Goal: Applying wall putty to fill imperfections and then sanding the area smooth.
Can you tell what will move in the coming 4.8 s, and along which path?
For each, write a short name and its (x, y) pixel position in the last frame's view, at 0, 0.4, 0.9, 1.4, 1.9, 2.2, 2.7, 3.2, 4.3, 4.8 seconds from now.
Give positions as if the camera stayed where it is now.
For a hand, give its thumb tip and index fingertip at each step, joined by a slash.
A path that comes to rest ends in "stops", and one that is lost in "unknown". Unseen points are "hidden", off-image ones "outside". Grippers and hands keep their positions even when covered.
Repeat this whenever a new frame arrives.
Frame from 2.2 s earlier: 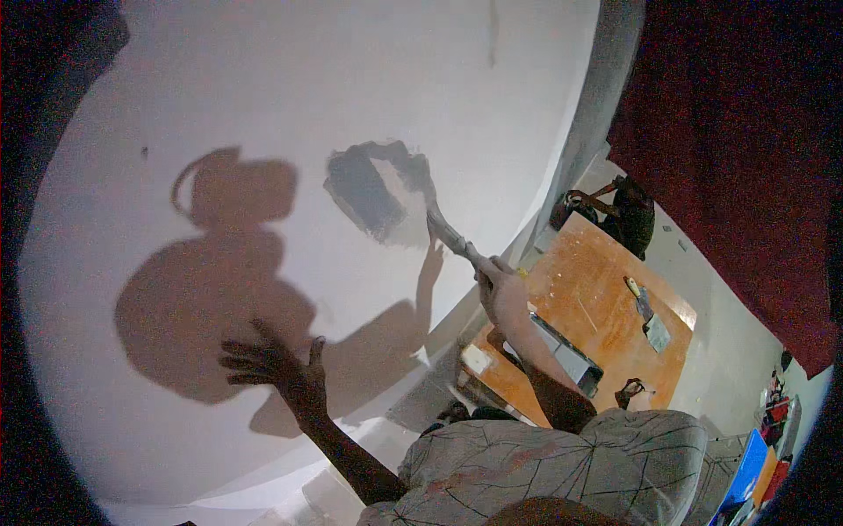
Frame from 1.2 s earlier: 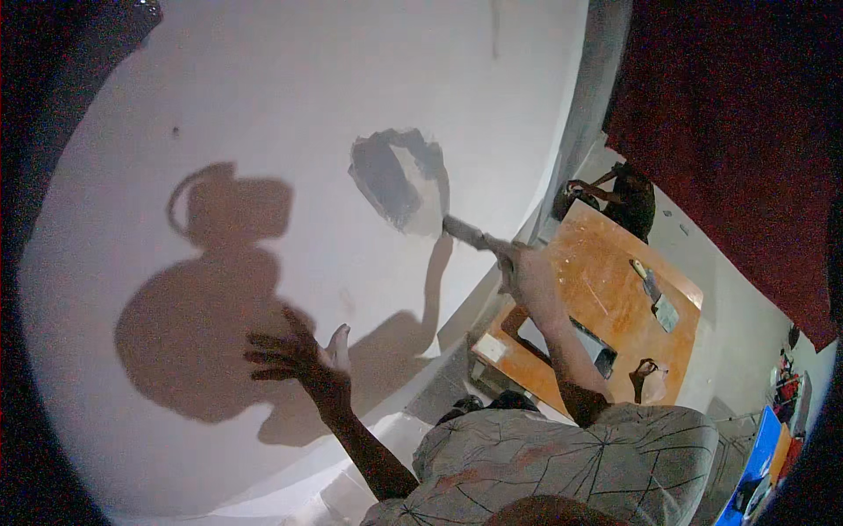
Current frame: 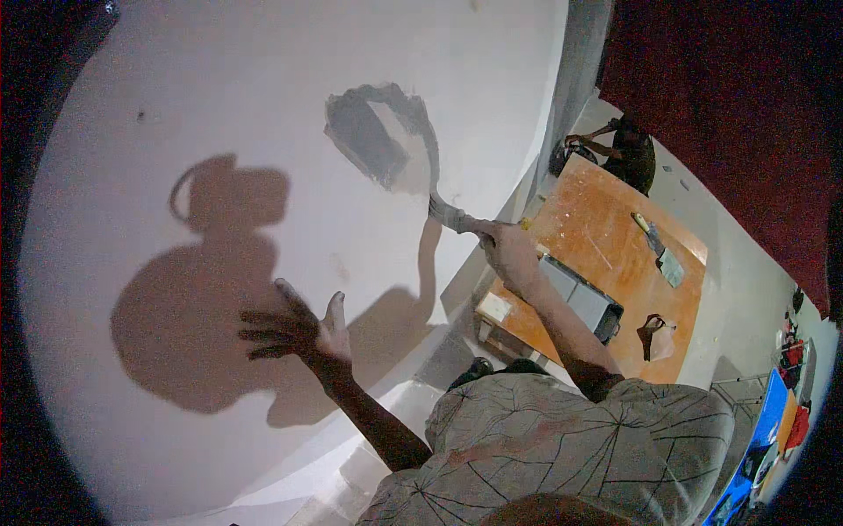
paintbrush with blue handle: (465, 224) (464, 211) (471, 218) (460, 223) (461, 135) (468, 206) (455, 128) (451, 185) (465, 202) (424, 148)
right hand: (486, 231)/(471, 214) (489, 228)/(476, 210) (490, 239)/(476, 219) (481, 241)/(470, 226) (496, 174)/(479, 150) (489, 223)/(482, 212) (495, 169)/(474, 132) (477, 199)/(472, 188) (491, 217)/(493, 203) (454, 162)/(450, 181)

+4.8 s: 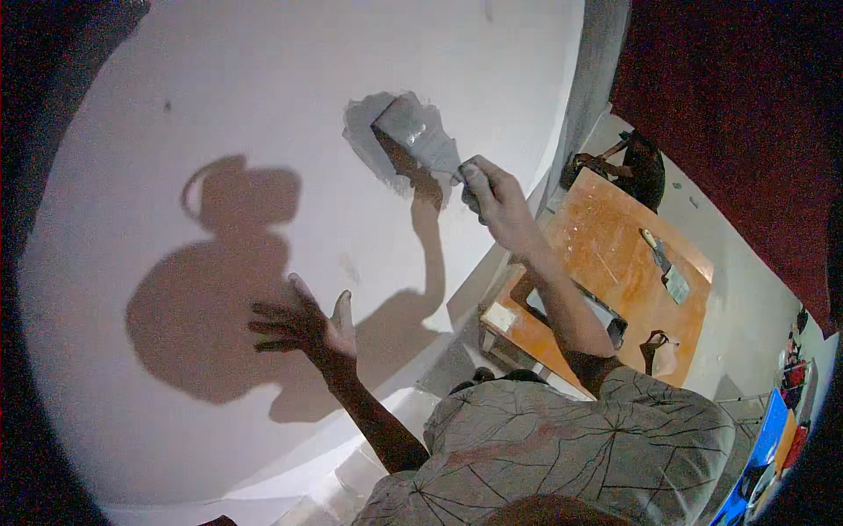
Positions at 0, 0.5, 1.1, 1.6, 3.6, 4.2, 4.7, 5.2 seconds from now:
paintbrush with blue handle: (439, 154) (454, 177) (485, 148) (458, 203) (452, 202) (455, 209) (442, 189) (466, 219)
right hand: (467, 169)/(462, 188) (474, 188)/(478, 207) (511, 186)/(507, 161) (485, 222)/(472, 206) (485, 225)/(473, 206) (479, 227)/(470, 209) (479, 219)/(465, 195) (491, 245)/(482, 225)

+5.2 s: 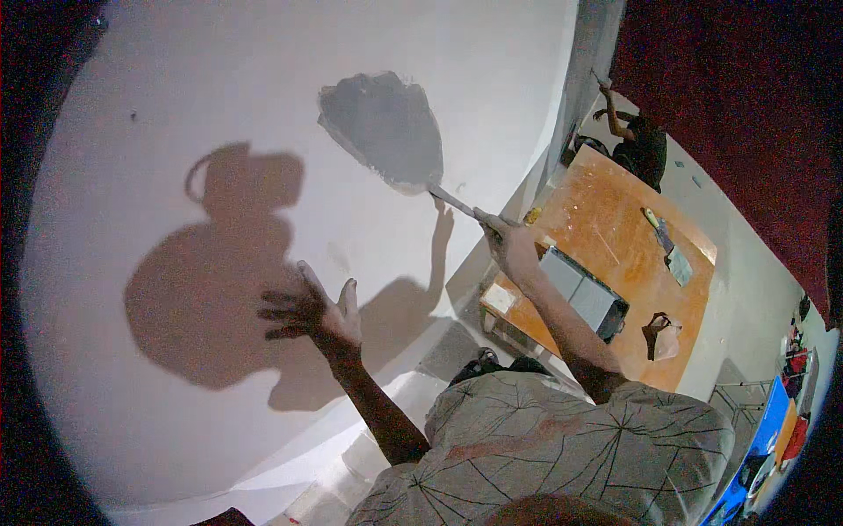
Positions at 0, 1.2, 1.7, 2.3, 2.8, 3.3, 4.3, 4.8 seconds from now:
paintbrush with blue handle: (460, 205) (462, 210) (465, 196) (444, 196) (446, 197) (427, 197) (427, 195) (419, 190)
right hand: (487, 230)/(477, 211) (486, 227)/(482, 213) (482, 218)/(477, 204) (469, 203)/(460, 197) (471, 207)/(468, 206) (456, 217)/(455, 211) (462, 215)/(455, 206) (442, 209)/(437, 201)

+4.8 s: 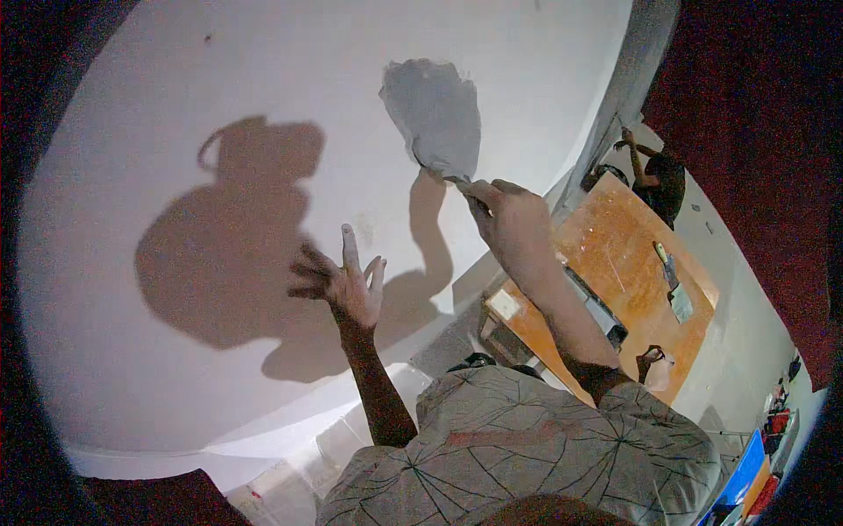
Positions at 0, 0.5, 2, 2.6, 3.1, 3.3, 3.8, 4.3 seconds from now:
paintbrush with blue handle: (453, 176) (476, 172) (462, 186) (633, 293) (657, 354) (663, 380) (598, 423) (633, 452)
left hand: (381, 259)/(340, 226) (389, 287)/(358, 240) (432, 394)/(399, 370) (512, 394)/(496, 360) (545, 421)/(539, 387) (517, 437)/(514, 403) (357, 492)/(337, 471) (450, 463)/(440, 434)
right hand: (471, 198)/(468, 190) (503, 188)/(499, 181) (470, 199)/(472, 199) (642, 314)/(639, 305) (662, 380)/(664, 370) (662, 407)/(662, 401) (617, 441)/(620, 430) (641, 472)/(644, 463)

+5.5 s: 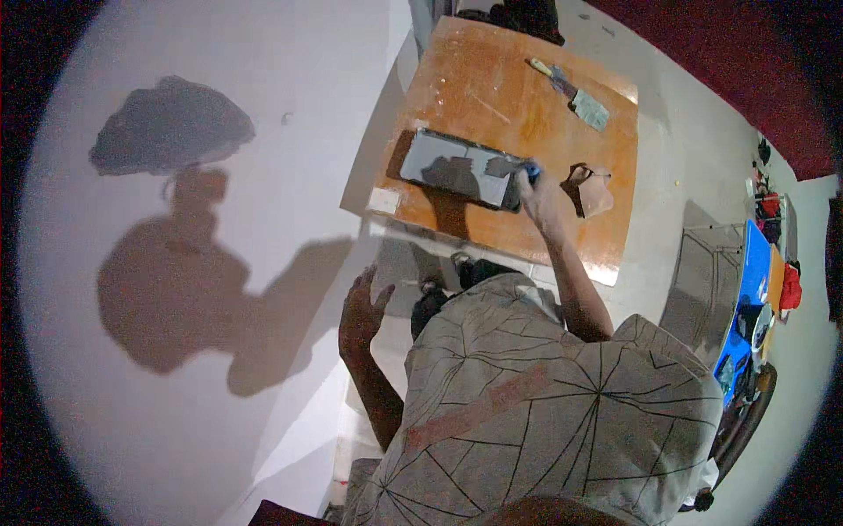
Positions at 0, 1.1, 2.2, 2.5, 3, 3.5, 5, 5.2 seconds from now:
paintbrush with blue handle: (511, 167) (317, 101) (165, 99) (211, 134) (205, 155) (199, 161) (216, 153) (221, 148)
left hand: (389, 287)/(371, 268) (223, 298)/(174, 294) (190, 276)/(119, 292) stops
right hand: (518, 174)/(521, 171) (360, 100)/(344, 94) (213, 103)/(188, 91) (249, 128)/(229, 125) (245, 150)/(231, 140) (235, 152)/(218, 145) (253, 147)/(237, 142) (257, 145)/(244, 137)

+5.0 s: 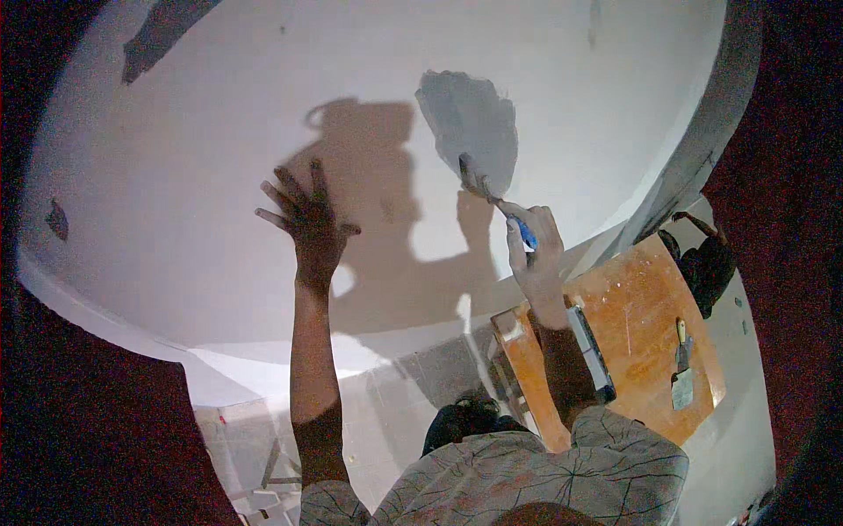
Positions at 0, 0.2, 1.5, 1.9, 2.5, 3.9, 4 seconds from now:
paintbrush with blue handle: (487, 195) (492, 194) (491, 202) (495, 203) (497, 193) (522, 189) (527, 180)
right hand: (512, 222)/(507, 207) (513, 223)/(511, 208) (511, 230)/(506, 216) (515, 231)/(512, 216) (514, 223)/(511, 208) (526, 212)/(529, 194) (529, 205)/(533, 185)

